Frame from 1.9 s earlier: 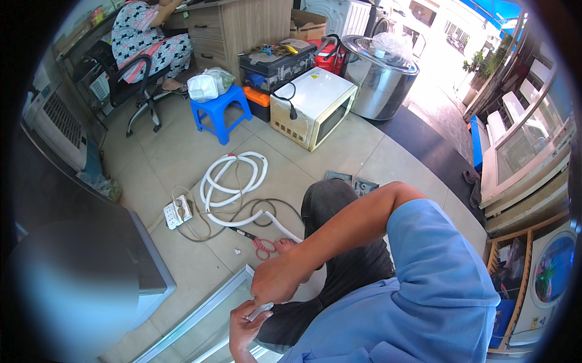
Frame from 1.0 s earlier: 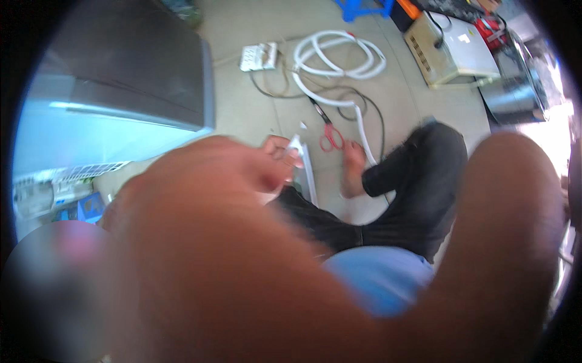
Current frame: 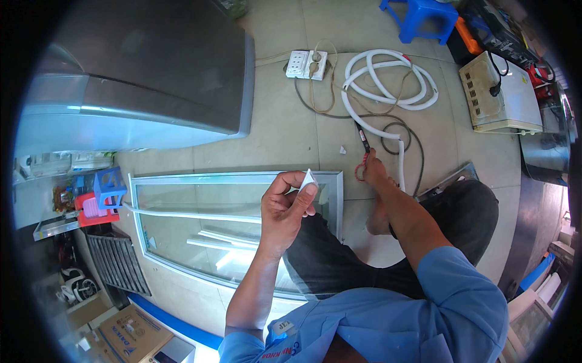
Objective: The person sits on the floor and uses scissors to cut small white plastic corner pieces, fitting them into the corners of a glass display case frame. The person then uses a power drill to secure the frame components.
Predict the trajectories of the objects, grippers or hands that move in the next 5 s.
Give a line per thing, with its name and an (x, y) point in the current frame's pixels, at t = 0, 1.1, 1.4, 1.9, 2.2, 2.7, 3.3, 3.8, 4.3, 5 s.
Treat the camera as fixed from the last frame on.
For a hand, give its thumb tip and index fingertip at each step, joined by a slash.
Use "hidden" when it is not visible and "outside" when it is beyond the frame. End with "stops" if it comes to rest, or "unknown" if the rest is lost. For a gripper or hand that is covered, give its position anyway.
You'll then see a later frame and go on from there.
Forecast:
red-handled scissors: (367, 150) (360, 277) (358, 293) (377, 270) (380, 282) (389, 270) (399, 250) (405, 231) (410, 218) (407, 222)
long white gasket strip: (238, 218) (218, 268) (217, 268) (220, 243) (225, 233) (231, 238) (243, 236) (256, 232) (262, 223) (269, 220)
left hand: (307, 183)/(307, 180) (291, 198)/(289, 187) (287, 203)/(289, 189) (277, 172)/(284, 169) (282, 175)/(281, 164) (300, 212)/(290, 194) (322, 196)/(311, 191) (348, 175)/(342, 162) (371, 164)/(368, 150) (380, 165)/(375, 153)
right hand: (364, 172)/(372, 150) (349, 267)/(352, 242) (335, 282)/(347, 245) (349, 271)/(375, 224) (346, 280)/(376, 229) (350, 273)/(380, 220) (358, 260)/(388, 221) (366, 244)/(389, 223) (377, 244)/(387, 206) (382, 249)/(384, 211)

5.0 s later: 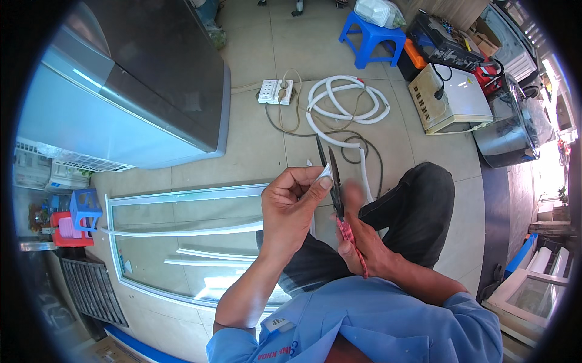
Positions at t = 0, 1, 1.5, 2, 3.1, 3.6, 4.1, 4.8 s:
red-handled scissors: (339, 207) (342, 211) (347, 203) (342, 210) (347, 202) (347, 220) (360, 220) (363, 219)
long white gasket strip: (246, 228) (248, 229) (249, 229) (248, 227) (250, 226) (232, 223) (207, 219) (211, 220)
left hand: (325, 180)/(321, 173) (327, 183)/(325, 178) (324, 177)/(324, 170) (323, 181)/(321, 171) (327, 182)/(323, 169) (299, 172)/(293, 158) (282, 200)/(268, 194) (282, 211)/(268, 201)
right hand: (336, 244)/(337, 220) (337, 232)/(342, 220) (337, 228)/(345, 224) (332, 240)/(345, 225) (337, 226)/(346, 224) (335, 247)/(353, 234) (347, 252)/(371, 218) (355, 249)/(379, 213)

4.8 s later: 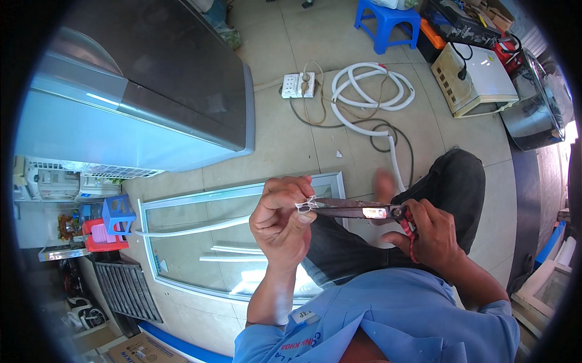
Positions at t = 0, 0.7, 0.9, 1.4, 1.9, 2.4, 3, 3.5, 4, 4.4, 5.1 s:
red-handled scissors: (391, 212) (395, 195) (390, 190) (388, 190) (395, 188) (394, 188) (384, 195) (386, 207) (388, 206) (373, 203) (362, 190)
long white gasket strip: (236, 221) (241, 225) (243, 226) (243, 225) (241, 225) (242, 225) (243, 230) (240, 229) (237, 230) (249, 219) (252, 206)
left hand: (307, 209)/(292, 200) (302, 202)/(291, 190) (306, 199)/(292, 184) (296, 188)/(288, 176) (298, 197)/(292, 180) (313, 199)/(306, 184) (291, 179)/(294, 164) (291, 180)/(294, 169) (294, 187)/(296, 170) (307, 162)/(306, 150) (306, 141)/(309, 136)
right hand: (383, 244)/(408, 206) (401, 214)/(424, 200) (398, 211)/(407, 177) (389, 219)/(402, 179) (397, 213)/(412, 180) (397, 208)/(408, 181) (378, 228)/(399, 204) (378, 245)/(401, 214) (382, 240)/(407, 218) (369, 221)/(386, 215) (359, 211)/(371, 205)

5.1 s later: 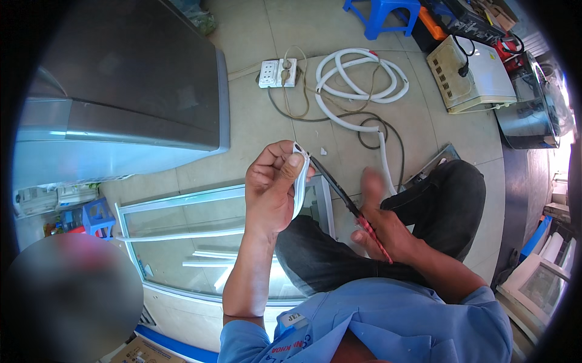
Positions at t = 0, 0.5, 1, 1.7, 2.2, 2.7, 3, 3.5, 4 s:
red-handled scissors: (356, 211) (359, 215) (359, 225) (349, 161) (346, 153) stops
long white gasket strip: (230, 231) (228, 239) (228, 253) (224, 240) (228, 226) (173, 227) (178, 190) (198, 179) (199, 178)
left hand: (289, 151)/(292, 144) (286, 159)/(294, 151) (284, 181)/(296, 170) (304, 169)/(301, 151) (316, 175)/(315, 171) (102, 196)/(103, 185) (312, 184)/(311, 177) (314, 176)/(317, 170) (315, 178)/(319, 170)
right hand: (352, 235)/(363, 224) (351, 241)/(366, 223) (350, 252)/(367, 232) (338, 184)/(356, 186) (349, 170)/(356, 162) (348, 167)/(352, 160) (347, 166)/(350, 157) (326, 181)/(328, 180) (324, 191)/(327, 178)

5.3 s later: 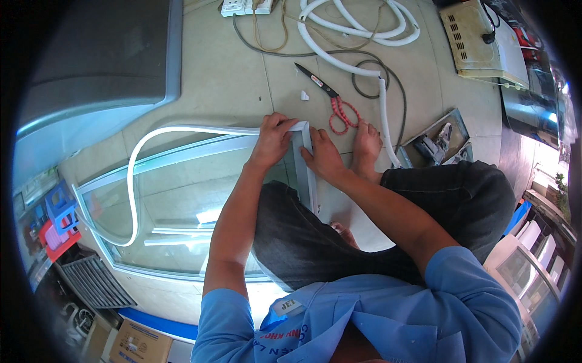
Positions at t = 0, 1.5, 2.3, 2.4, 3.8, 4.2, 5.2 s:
right hand: (304, 151)/(312, 129) (302, 146)/(310, 132) (303, 142)/(313, 135) (303, 140)/(314, 134) (304, 136)/(311, 137) (303, 137)/(310, 136) (305, 123)/(311, 128)

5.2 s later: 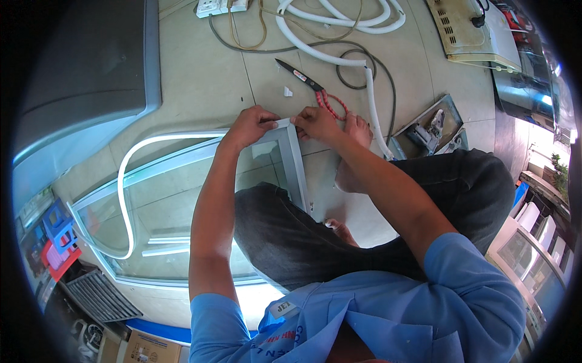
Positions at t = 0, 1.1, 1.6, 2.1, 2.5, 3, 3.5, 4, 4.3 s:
red-handled scissors: (317, 88) (317, 88) (317, 87) (315, 86) (315, 89) (317, 89) (353, 253) (390, 296) (397, 287)
long white gasket strip: (127, 157) (124, 162) (122, 166) (120, 170) (119, 174) (113, 269) outside outside outside
left hand: (276, 127)/(278, 120) (278, 132)/(280, 118) (281, 130)/(279, 117) (280, 128)/(282, 118) (282, 128)/(282, 117) (169, 118)/(175, 91) outside unknown
right hand: (291, 121)/(297, 125) (292, 122)/(292, 118) (322, 106)/(327, 95) (320, 105)/(330, 88) (306, 108)/(321, 106) (301, 149)/(321, 123) (337, 296)/(375, 254) (358, 325)/(419, 291) (366, 322)/(413, 290)

